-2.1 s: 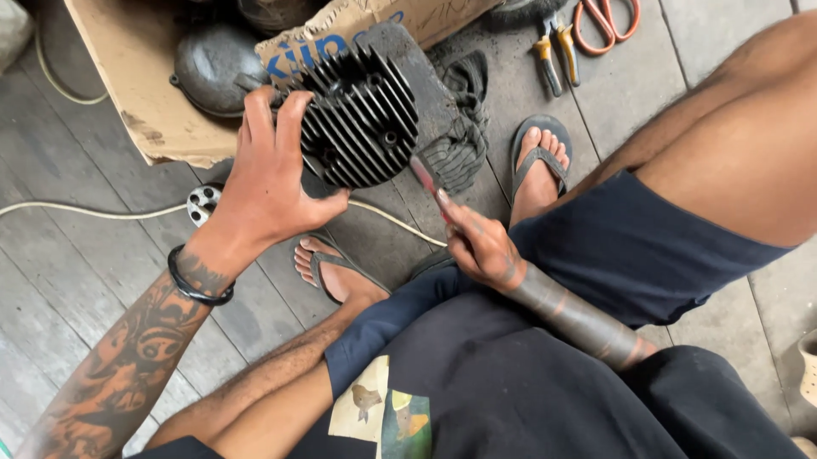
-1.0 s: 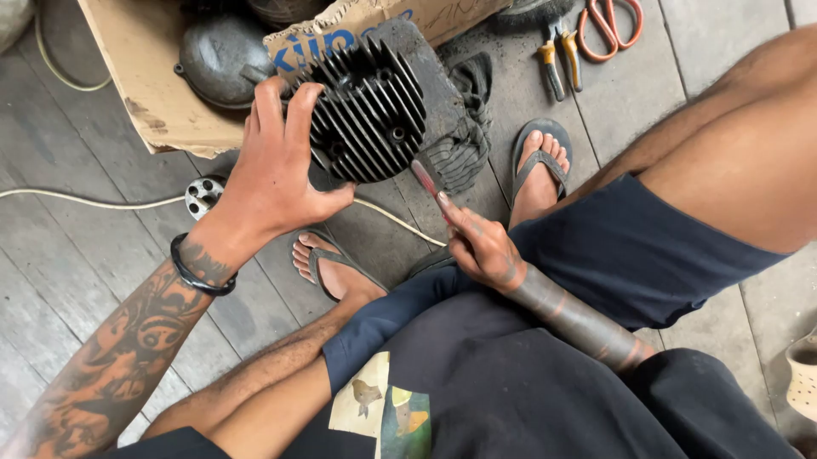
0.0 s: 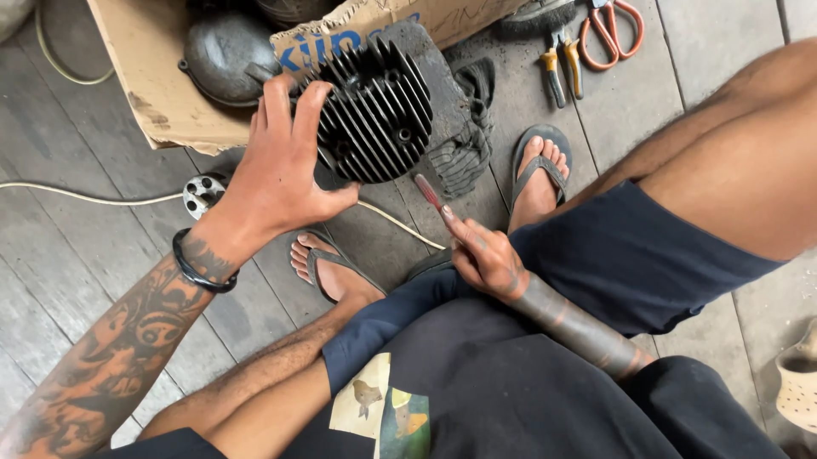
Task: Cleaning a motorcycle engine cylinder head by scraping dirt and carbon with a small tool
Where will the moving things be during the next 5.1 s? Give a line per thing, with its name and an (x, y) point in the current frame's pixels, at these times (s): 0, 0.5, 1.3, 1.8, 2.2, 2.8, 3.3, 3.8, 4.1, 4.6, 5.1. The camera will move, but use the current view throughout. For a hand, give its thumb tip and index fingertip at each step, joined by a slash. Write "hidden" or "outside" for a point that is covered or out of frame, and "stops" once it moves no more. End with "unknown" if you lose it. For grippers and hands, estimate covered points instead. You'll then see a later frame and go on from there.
finned metal cylinder head: (369, 115) (370, 111) (369, 115) (374, 116) (375, 115) (360, 120) (364, 126) (357, 123) (379, 127) (380, 139) (379, 139)
small red-handled brush: (447, 214) (445, 213) (441, 221) (438, 220) (437, 217) (488, 190) (494, 18) (530, 17) (518, 89) (496, 94) (507, 53)
left hand: (350, 183)/(327, 85) (349, 184)/(326, 85) (349, 184)/(325, 86) (352, 185)/(327, 85) (350, 182)/(327, 83) (374, 179)/(311, 64) (355, 186)/(384, 95) (313, 161)/(373, 126) (345, 180)/(333, 52) (370, 219)/(372, 74) (370, 216)/(376, 76)
right hand: (455, 245)/(444, 209) (455, 245)/(443, 210) (453, 250)/(440, 215) (450, 248)/(436, 216) (450, 244)/(437, 212) (500, 225)/(490, 188) (514, 52)/(481, 1) (551, 11)/(527, 11) (517, 91)/(523, 84) (497, 100)/(497, 82) (504, 64)/(511, 48)

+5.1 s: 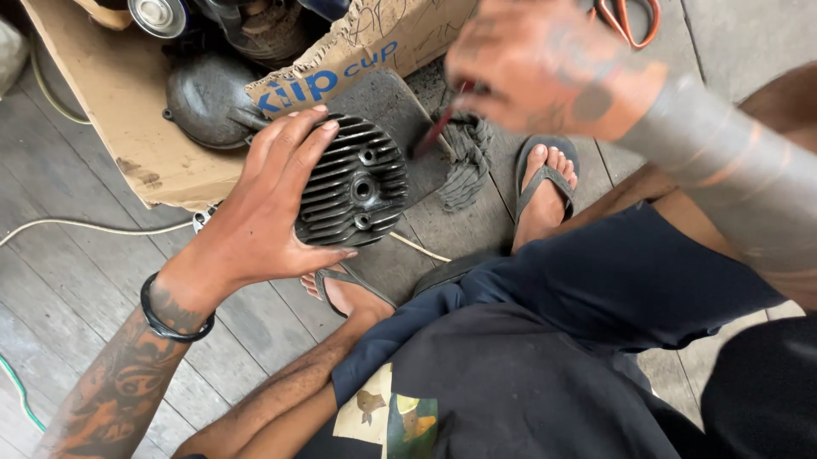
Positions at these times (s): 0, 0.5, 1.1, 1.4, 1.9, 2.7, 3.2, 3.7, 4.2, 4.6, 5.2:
small red-handled brush: (465, 92) (480, 104) (468, 86) (446, 105) (437, 12) (396, 61) (389, 129) (405, 30) (392, 136) (401, 121) (411, 113)
left hand: (343, 255)/(334, 126) (348, 254)/(326, 130) (351, 260)/(329, 134) (353, 257)/(329, 131) (354, 256)/(315, 124) (331, 245)/(289, 124) (331, 239)/(294, 128) (350, 238)/(298, 119) (357, 244)/(314, 125) (355, 248)/(309, 127) (351, 250)/(309, 127)
right hand: (463, 102)/(468, 87) (469, 116)/(476, 90) (451, 89)/(457, 65) (417, 111)/(433, 95) (419, 39)/(424, 5) (368, 85)/(381, 65) (370, 139)/(379, 127) (389, 58)/(401, 45) (375, 143)/(385, 121) (384, 125)/(396, 112) (399, 123)/(413, 106)

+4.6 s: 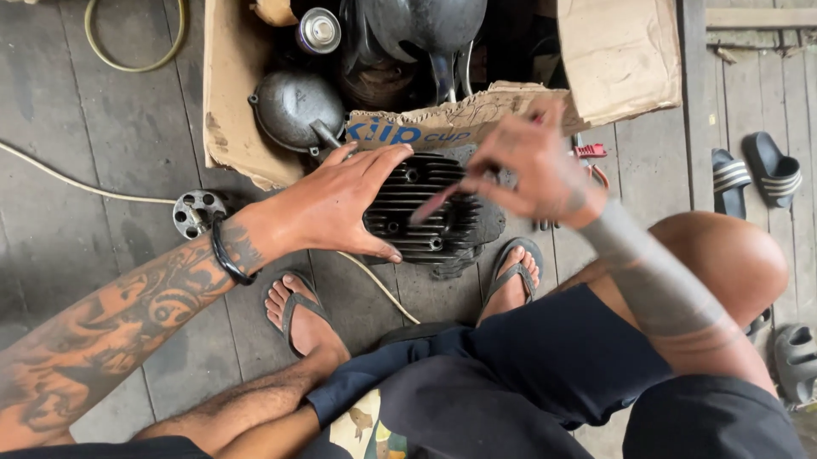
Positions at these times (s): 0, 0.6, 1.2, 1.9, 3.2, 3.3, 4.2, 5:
small red-handled brush: (480, 176) (496, 175) (564, 145) (549, 180) (521, 190) (541, 184) (572, 199) (563, 213)
left hand: (390, 262)/(406, 148) (386, 263)/(407, 148) (384, 263)/(410, 146) (382, 260)/(408, 146) (404, 263)/(428, 148) stops
right hand: (467, 173)/(477, 168) (484, 178)/(498, 170) (536, 159)/(555, 155) (522, 182)/(540, 177) (518, 195)/(518, 190) (527, 192)/(529, 187) (565, 209)/(561, 204) (550, 224)/(545, 212)

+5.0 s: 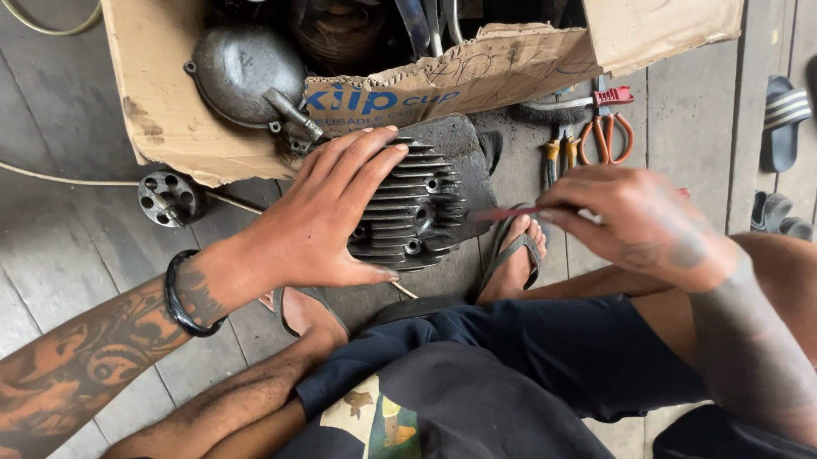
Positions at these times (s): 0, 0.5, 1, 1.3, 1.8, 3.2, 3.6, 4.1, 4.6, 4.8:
finned metal cylinder head: (401, 207) (401, 206) (398, 205) (399, 204) (401, 204) (391, 172) (401, 171) (408, 170) (383, 158) (373, 159)
small red-handled brush: (562, 209) (545, 189) (577, 147) (589, 144) (553, 172) (600, 145) (599, 134) (602, 134) (605, 136) (595, 139)
left hand: (386, 274)/(401, 147) (384, 269)/(401, 147) (388, 268)/(400, 147) (388, 268)/(400, 146) (390, 271)/(401, 145) (367, 194)/(373, 101) (398, 191)/(367, 88) (421, 204)/(441, 94) (420, 172)/(365, 92) (400, 189)/(344, 89)
right hand: (546, 222)/(540, 208) (508, 177)/(488, 185) (522, 151)/(510, 160) (540, 137)/(525, 145) (515, 171)/(492, 174) (601, 147)/(601, 133) (600, 142)/(600, 128) (604, 144)/(604, 120) (610, 146)/(614, 126) (598, 148)/(601, 133)

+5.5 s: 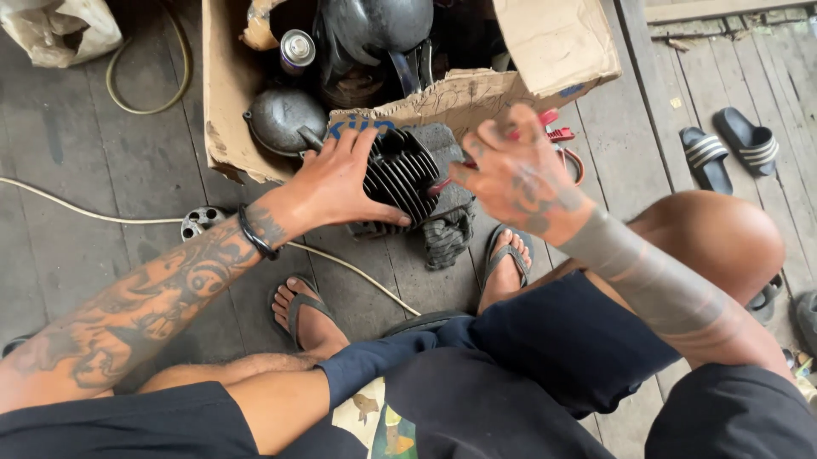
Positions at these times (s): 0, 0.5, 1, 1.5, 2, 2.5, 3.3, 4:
finned metal cylinder head: (389, 179) (391, 178) (385, 177) (384, 167) (378, 172) (390, 171) (375, 187) (410, 191)
small red-handled brush: (488, 156) (486, 139) (460, 157) (426, 159) (432, 167) (503, 139) (606, 132) (574, 121)
left hand: (411, 222)/(373, 128) (415, 218)/(374, 128) (355, 173)/(369, 141) (366, 171)/(373, 153) (366, 175)/(368, 157) (362, 177)/(367, 154) (339, 230)/(422, 166) (403, 223)/(416, 136)
right hand: (492, 153)/(477, 159) (468, 155)/(471, 154) (447, 156)/(437, 163) (423, 173)/(415, 172) (411, 182)/(409, 183) (473, 159)/(481, 159) (573, 140)/(572, 128) (550, 128)/(546, 118)

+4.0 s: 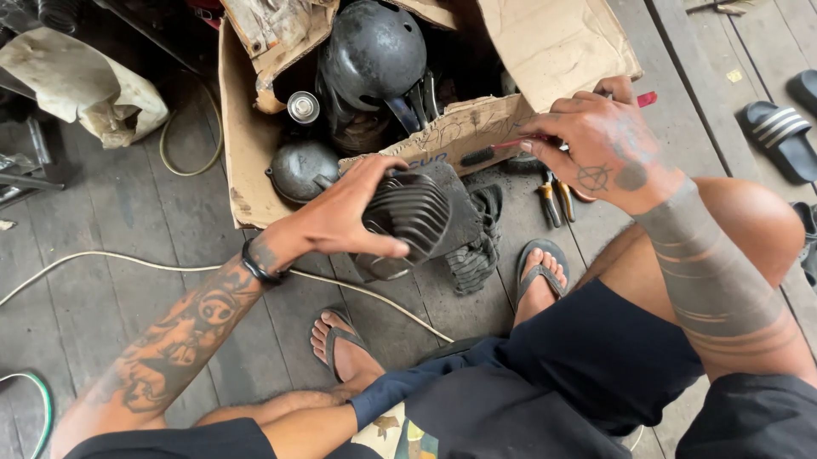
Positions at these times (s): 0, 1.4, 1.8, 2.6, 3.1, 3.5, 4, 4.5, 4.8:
finned metal cylinder head: (403, 219) (391, 185) (391, 183) (391, 198) (386, 205) stops
small red-handled brush: (555, 133) (474, 181) (470, 172) (492, 144) (472, 184) (450, 206) (481, 155) (460, 203) (470, 187)
left hand: (398, 251)/(405, 167) (377, 148)/(397, 117) (403, 168)/(399, 123) (372, 176)/(386, 140) (355, 187)/(378, 148) (362, 178)/(379, 146) (358, 177)/(383, 150) stops
right hand: (532, 142)/(528, 133) (455, 194)/(456, 180) (445, 181)/(456, 172) (469, 163)/(471, 152) (453, 191)/(457, 187) (442, 206)/(444, 198) (462, 178)/(466, 170) (449, 211)/(455, 204) (459, 197)/(462, 191)

